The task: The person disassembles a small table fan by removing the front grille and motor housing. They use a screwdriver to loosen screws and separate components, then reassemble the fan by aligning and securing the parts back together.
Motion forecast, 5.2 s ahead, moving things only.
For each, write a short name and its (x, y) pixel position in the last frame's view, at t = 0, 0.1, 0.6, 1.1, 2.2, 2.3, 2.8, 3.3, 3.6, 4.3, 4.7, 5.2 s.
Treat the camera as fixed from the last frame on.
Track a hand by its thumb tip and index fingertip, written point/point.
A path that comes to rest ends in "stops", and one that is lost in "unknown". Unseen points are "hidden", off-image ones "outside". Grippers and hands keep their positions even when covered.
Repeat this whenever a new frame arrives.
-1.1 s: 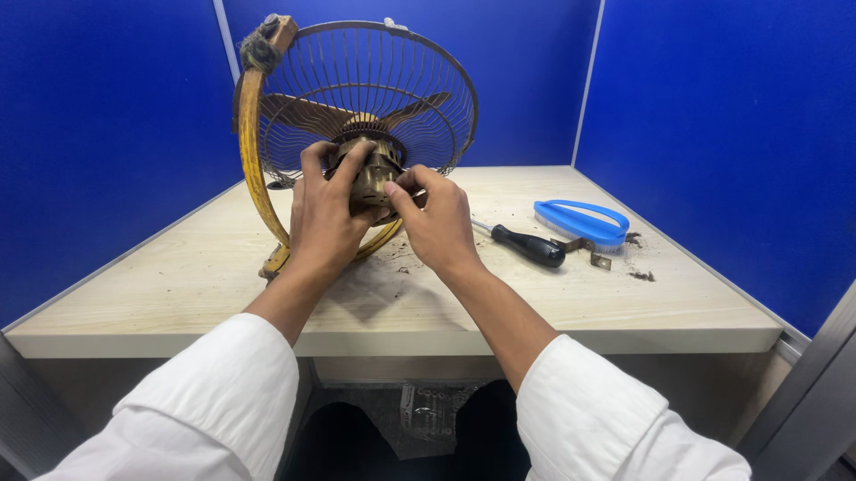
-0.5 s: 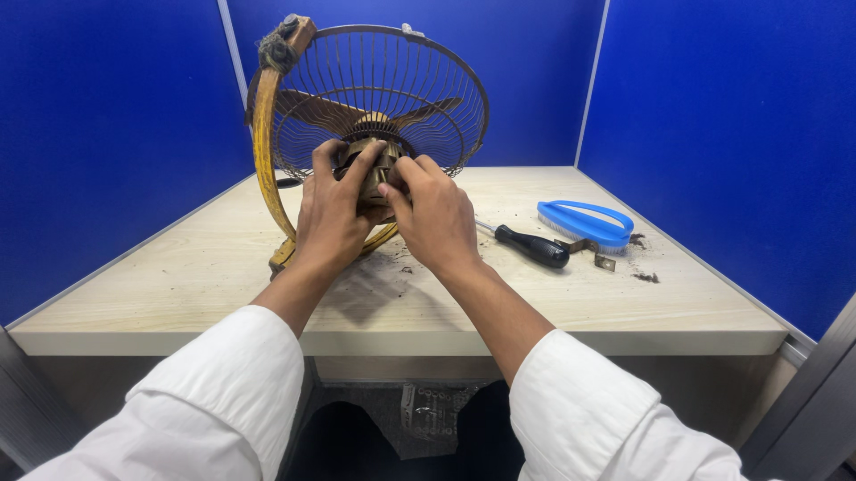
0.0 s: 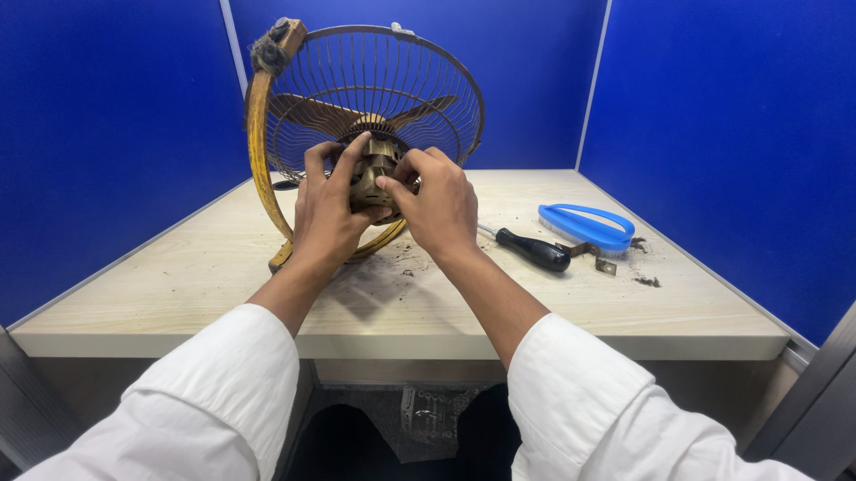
small table fan with yellow stand: (365, 142) (365, 141) (367, 145) (366, 145) (346, 144) stops
left hand: (389, 218)/(367, 136) (390, 219)/(369, 140) (392, 221)/(373, 143) (389, 221)/(378, 150) (383, 209)/(364, 150) (389, 208)/(365, 149) (386, 205)/(354, 144) (389, 197)/(354, 146) (373, 176)/(355, 147) (374, 172)/(340, 141) (373, 174)/(349, 144) (373, 175)/(347, 144)
right hand: (379, 182)/(401, 183) (377, 182)/(405, 182) (382, 183)/(397, 175) (384, 178)/(402, 173) (388, 183)/(404, 185) (412, 198)/(425, 199) (470, 260)/(472, 252) (444, 221)/(445, 220) (401, 156)/(399, 155) (382, 147)/(379, 146) (365, 140)/(367, 136) (361, 141)/(363, 147)

